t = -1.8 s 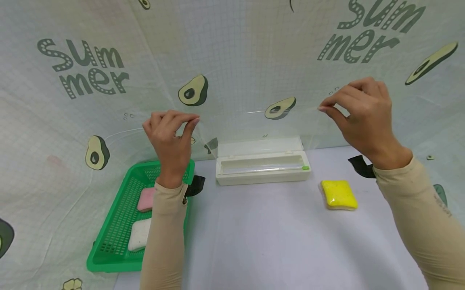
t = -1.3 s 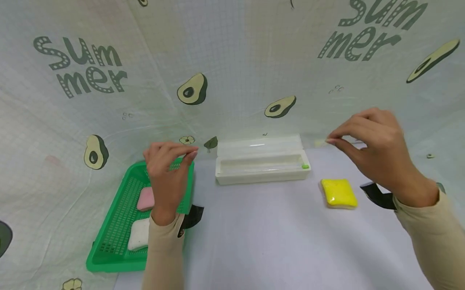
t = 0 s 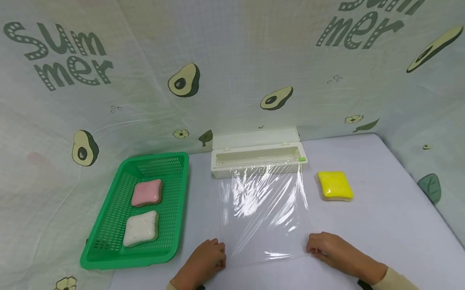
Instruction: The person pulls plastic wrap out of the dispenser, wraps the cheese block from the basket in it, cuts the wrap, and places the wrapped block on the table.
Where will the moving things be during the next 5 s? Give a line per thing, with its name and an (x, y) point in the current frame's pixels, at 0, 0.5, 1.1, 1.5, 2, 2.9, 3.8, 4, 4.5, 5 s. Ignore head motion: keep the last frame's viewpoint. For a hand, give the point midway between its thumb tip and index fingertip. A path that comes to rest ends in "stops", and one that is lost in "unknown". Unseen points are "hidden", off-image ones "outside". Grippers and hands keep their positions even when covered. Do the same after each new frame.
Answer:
white cheese block: (141, 229) (141, 229) (141, 229) (141, 229) (144, 227) (145, 217) (192, 201) (214, 209) (249, 225) (268, 231)
left hand: (224, 273) (227, 278) (168, 224) (146, 217) (146, 226) (140, 214) (189, 203) (213, 209) (251, 224) (271, 230)

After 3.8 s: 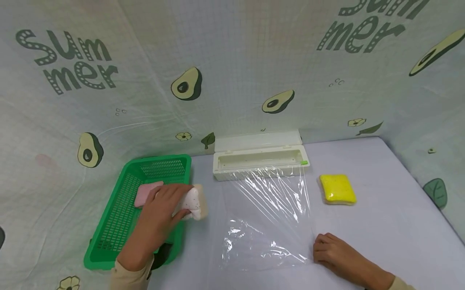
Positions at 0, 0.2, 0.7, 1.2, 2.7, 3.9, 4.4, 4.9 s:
white cheese block: (192, 203) (214, 210) (249, 227) (268, 234) (268, 229) stops
left hand: (190, 204) (214, 211) (251, 226) (272, 233) (246, 274) (237, 239) (234, 235) (266, 243)
right hand: (319, 267) (319, 268) (319, 269) (319, 269) (318, 269) (310, 234) (311, 231) (281, 239)

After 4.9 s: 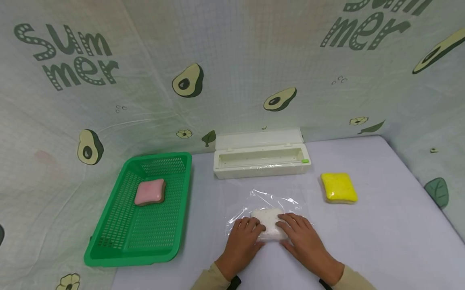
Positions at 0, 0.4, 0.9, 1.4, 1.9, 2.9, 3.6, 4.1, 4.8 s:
clear plastic wrap sheet: (267, 209) (266, 206) (266, 204) (264, 199) (264, 195) (261, 188) (261, 187) (261, 186) (266, 179)
white cheese block: (269, 225) (270, 223) (271, 219) (266, 208) (265, 202) (262, 193) (262, 192) (262, 190) (264, 182)
left hand: (267, 242) (266, 237) (264, 223) (262, 210) (262, 199) (262, 198) (262, 197) (262, 196) (239, 177)
right hand: (282, 238) (280, 231) (282, 218) (276, 207) (273, 205) (270, 197) (270, 196) (271, 196) (291, 175)

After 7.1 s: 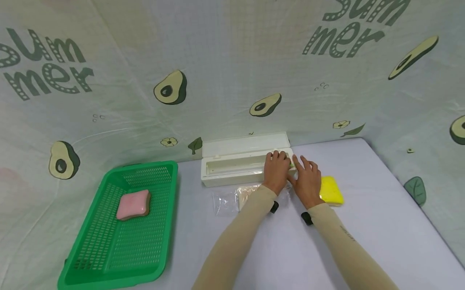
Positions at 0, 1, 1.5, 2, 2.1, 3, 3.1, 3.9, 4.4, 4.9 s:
clear plastic wrap sheet: (242, 197) (242, 197) (242, 197) (242, 197) (242, 197) (242, 197) (242, 197) (257, 193) (253, 195) (252, 197)
small green slide cutter: (291, 166) (280, 167) (256, 170) (245, 170) (236, 172) (206, 175) (206, 175) hidden hidden hidden
left hand: (293, 165) (283, 167) (260, 171) (246, 172) (238, 172) (204, 175) (204, 176) (225, 177) (223, 178) (218, 181)
right hand: (294, 167) (294, 166) (293, 166) (294, 166) (294, 166) (294, 166) (293, 165) (291, 171) (289, 175) (290, 177)

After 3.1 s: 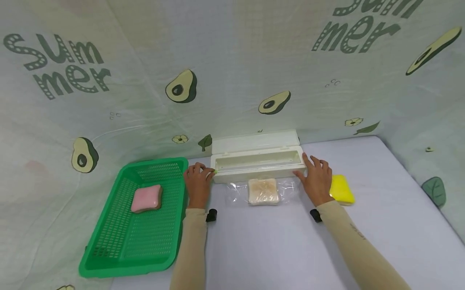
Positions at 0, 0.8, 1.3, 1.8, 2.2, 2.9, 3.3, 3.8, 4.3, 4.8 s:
clear plastic wrap sheet: (263, 190) (263, 190) (262, 190) (262, 192) (262, 194) (262, 195) (262, 193) (262, 195) (262, 209) (261, 208)
white cheese block: (263, 192) (263, 192) (263, 192) (263, 192) (263, 192) (263, 192) (263, 192) (259, 194) (256, 202) (256, 203)
left hand: (213, 172) (234, 174) (232, 175) (227, 178) (226, 183) (230, 196) (239, 190) (257, 199) (259, 202) (261, 223)
right hand: (303, 164) (300, 169) (298, 173) (299, 175) (301, 181) (299, 197) (290, 189) (269, 202) (277, 216) (272, 225)

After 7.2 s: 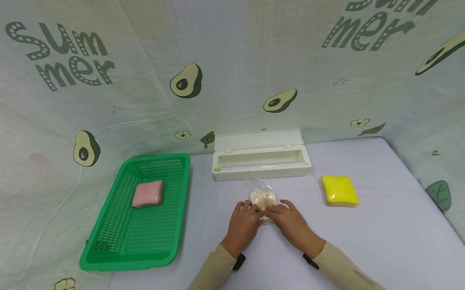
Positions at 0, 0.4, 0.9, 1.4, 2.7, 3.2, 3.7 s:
clear plastic wrap sheet: (263, 201) (264, 203) (265, 206) (265, 206) (267, 218) stops
white cheese block: (263, 205) (264, 208) (265, 210) (266, 210) (266, 219) stops
left hand: (265, 220) (265, 223) (263, 209) (255, 197) (262, 214) (264, 224) (264, 224)
right hand: (272, 219) (271, 224) (272, 211) (270, 192) (275, 210) (276, 218) (275, 216)

